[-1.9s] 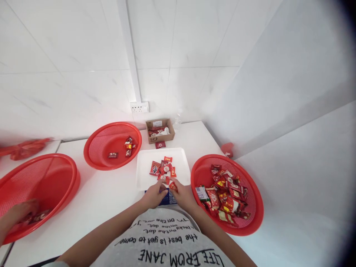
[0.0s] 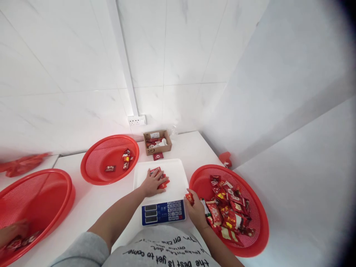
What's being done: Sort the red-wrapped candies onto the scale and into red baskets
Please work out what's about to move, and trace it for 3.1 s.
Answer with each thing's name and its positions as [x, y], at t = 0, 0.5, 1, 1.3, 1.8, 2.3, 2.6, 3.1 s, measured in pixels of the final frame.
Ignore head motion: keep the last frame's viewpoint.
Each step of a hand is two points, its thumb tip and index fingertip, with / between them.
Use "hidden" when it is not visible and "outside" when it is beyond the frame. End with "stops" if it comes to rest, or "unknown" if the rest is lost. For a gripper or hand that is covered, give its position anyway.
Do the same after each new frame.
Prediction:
red plastic basket with a few candies: [110, 159] [110, 159] [110, 159] [110, 159] [110, 159] [110, 159] [104, 166] [105, 169]
left hand: [166, 190]/[168, 178] [157, 197]/[157, 181] [121, 192]/[115, 186] [115, 184]/[117, 182] [112, 181]/[114, 181] [105, 184]/[106, 186] [97, 190]/[97, 192] [92, 191]/[80, 194]

